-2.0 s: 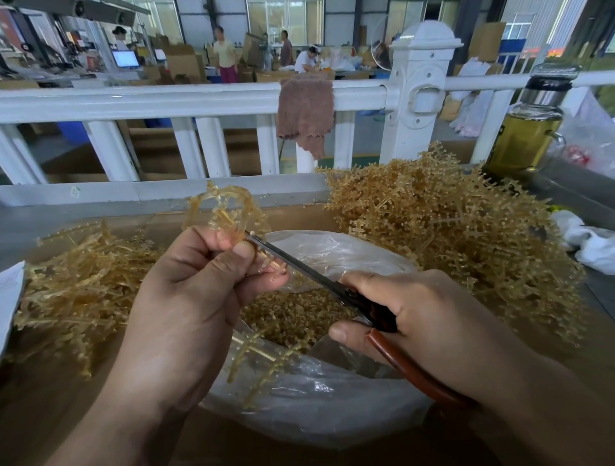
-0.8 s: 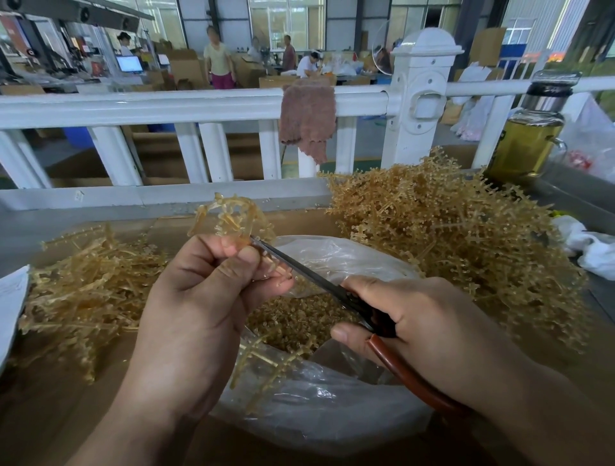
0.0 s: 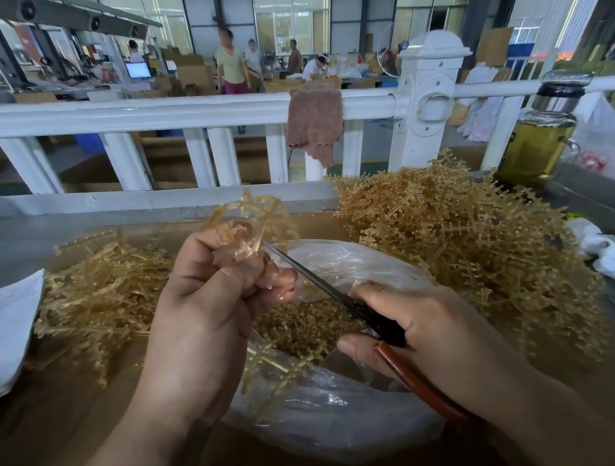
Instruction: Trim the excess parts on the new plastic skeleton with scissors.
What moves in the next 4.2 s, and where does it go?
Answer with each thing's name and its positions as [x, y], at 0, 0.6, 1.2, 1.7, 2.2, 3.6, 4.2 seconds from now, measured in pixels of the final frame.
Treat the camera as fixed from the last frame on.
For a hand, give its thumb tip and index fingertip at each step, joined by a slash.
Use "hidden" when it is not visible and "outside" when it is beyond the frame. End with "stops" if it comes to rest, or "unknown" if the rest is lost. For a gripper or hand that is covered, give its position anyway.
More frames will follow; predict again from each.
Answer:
red-handled scissors: [381, 324] [391, 314] [387, 316] [402, 283] [417, 249] [388, 310] [389, 315]
amber branched plastic skeleton: [252, 229] [250, 230] [256, 246] [304, 271] [344, 292] [269, 254] [273, 254]
left hand: [256, 265]/[256, 243] [253, 255]/[242, 255] [275, 265]/[267, 256] unknown
right hand: [341, 338]/[349, 315] [348, 329]/[345, 298] [355, 336]/[356, 296] unknown

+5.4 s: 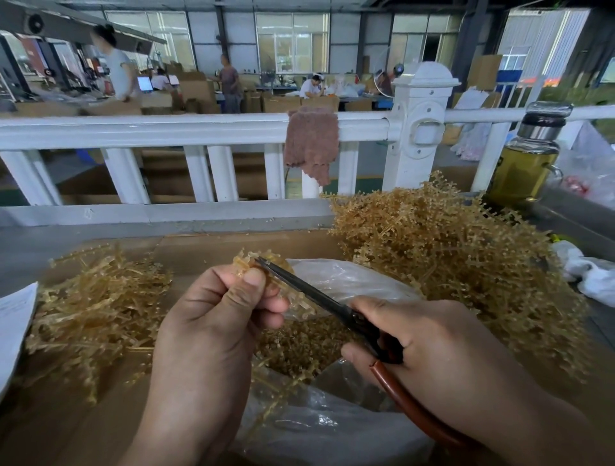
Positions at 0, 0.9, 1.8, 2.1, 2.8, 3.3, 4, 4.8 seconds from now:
red-handled scissors: [377, 337] [378, 340] [373, 339] [372, 342] [368, 343] [366, 346] [365, 345] [361, 351]
amber branched plastic skeleton: [269, 276] [272, 275] [273, 282] [273, 284] [274, 284] [274, 286] [273, 285] [272, 303]
left hand: [259, 272]/[266, 289] [269, 267]/[271, 289] [251, 261]/[256, 274] [247, 271]/[264, 283] [245, 272]/[258, 279] [246, 270]/[262, 284] [246, 278]/[257, 283] [242, 269]/[251, 279]
right hand: [346, 345]/[347, 312] [349, 356]/[343, 308] [350, 355]/[336, 312] [342, 357]/[338, 311] [338, 356]/[340, 324] [338, 359]/[338, 329] [337, 354]/[332, 329] [336, 362]/[338, 343]

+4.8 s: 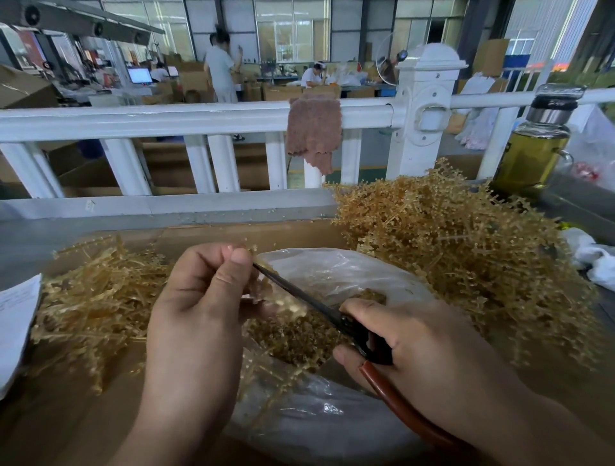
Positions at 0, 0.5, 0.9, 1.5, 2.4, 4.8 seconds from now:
red-handled scissors: [366, 339] [363, 333] [366, 330] [368, 332] [370, 332] [395, 278]
amber branched plastic skeleton: [275, 291] [271, 291] [284, 288] [295, 299] [296, 302] [322, 303]
left hand: [243, 256]/[253, 267] [250, 259]/[260, 264] [257, 260]/[268, 264] [266, 258]/[279, 271] [269, 264]/[286, 276] [346, 296]/[344, 312]
right hand: [340, 350]/[343, 332] [335, 343]/[334, 318] [331, 344]/[334, 320] [336, 341]/[339, 324] [340, 336]/[340, 326] [346, 331]/[350, 260]

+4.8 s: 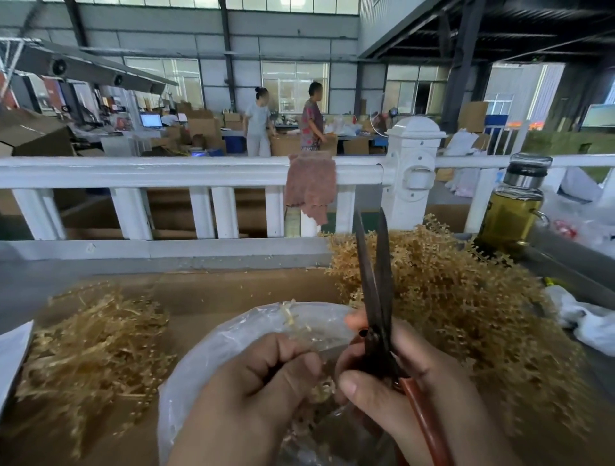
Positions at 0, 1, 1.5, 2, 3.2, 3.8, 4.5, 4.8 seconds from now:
red-handled scissors: [381, 346] [367, 364] [370, 358] [380, 357] [374, 387] [376, 391] [386, 389] [384, 396]
amber branched plastic skeleton: [312, 370] [306, 357] [320, 351] [311, 359] [232, 332] [227, 334] [221, 331] [216, 329]
left hand: [334, 364]/[332, 381] [334, 388]/[314, 378] [341, 364]/[324, 379] [346, 385]/[324, 366] [257, 330]/[250, 319] [259, 334]/[251, 321] [251, 328]/[236, 314] [242, 320]/[226, 314]
right hand: [334, 399]/[339, 326] [321, 391]/[334, 319] [333, 400]/[333, 328] [339, 398]/[342, 324] [340, 423]/[330, 343] [344, 433]/[334, 360] [352, 418]/[343, 362] [349, 428]/[336, 363]

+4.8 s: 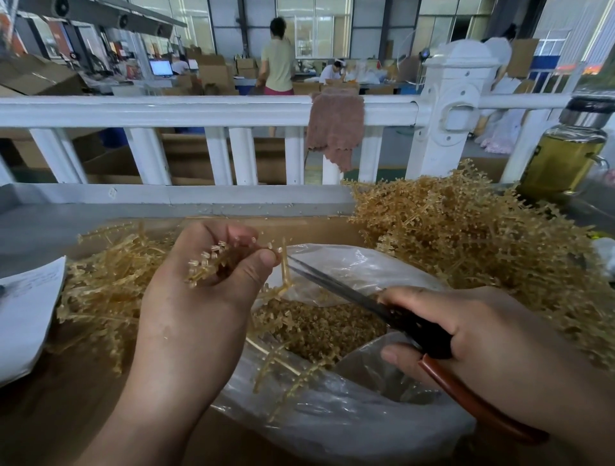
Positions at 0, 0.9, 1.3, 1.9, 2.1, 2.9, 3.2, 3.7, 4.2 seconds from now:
amber branched plastic skeleton: [242, 259] [253, 264] [252, 263] [250, 264] [251, 264] [254, 266] [251, 266] [252, 266] [255, 271]
left hand: [269, 252]/[253, 245] [287, 262]/[269, 247] [286, 263]/[270, 252] [284, 264]/[270, 256] [287, 268]/[272, 252] [294, 273]/[279, 261] [289, 271]/[276, 260] [288, 268]/[274, 255] [291, 282]/[283, 272]
right hand: [385, 359]/[368, 299] [391, 353]/[379, 310] [390, 346]/[384, 314] [391, 351]/[378, 304] [390, 350]/[380, 300] [389, 347]/[385, 313] [389, 346]/[378, 309] [381, 356]/[378, 301] [384, 360]/[376, 312]

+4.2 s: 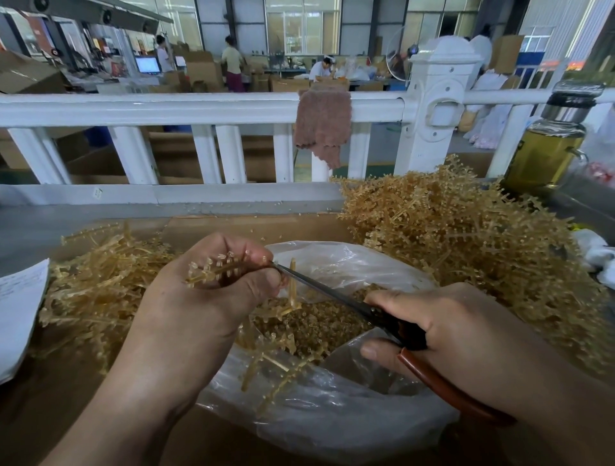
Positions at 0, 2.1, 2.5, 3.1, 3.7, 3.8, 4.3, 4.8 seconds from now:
amber branched plastic skeleton: [240, 269] hidden hidden [248, 277] [248, 255] [248, 254] [251, 254] [257, 257]
right hand: [367, 353]/[362, 306] [366, 362]/[353, 304] [368, 354]/[360, 314] [369, 349]/[366, 318] [365, 342]/[358, 297] [369, 340]/[361, 293] [367, 346]/[361, 299] [370, 351]/[358, 293]

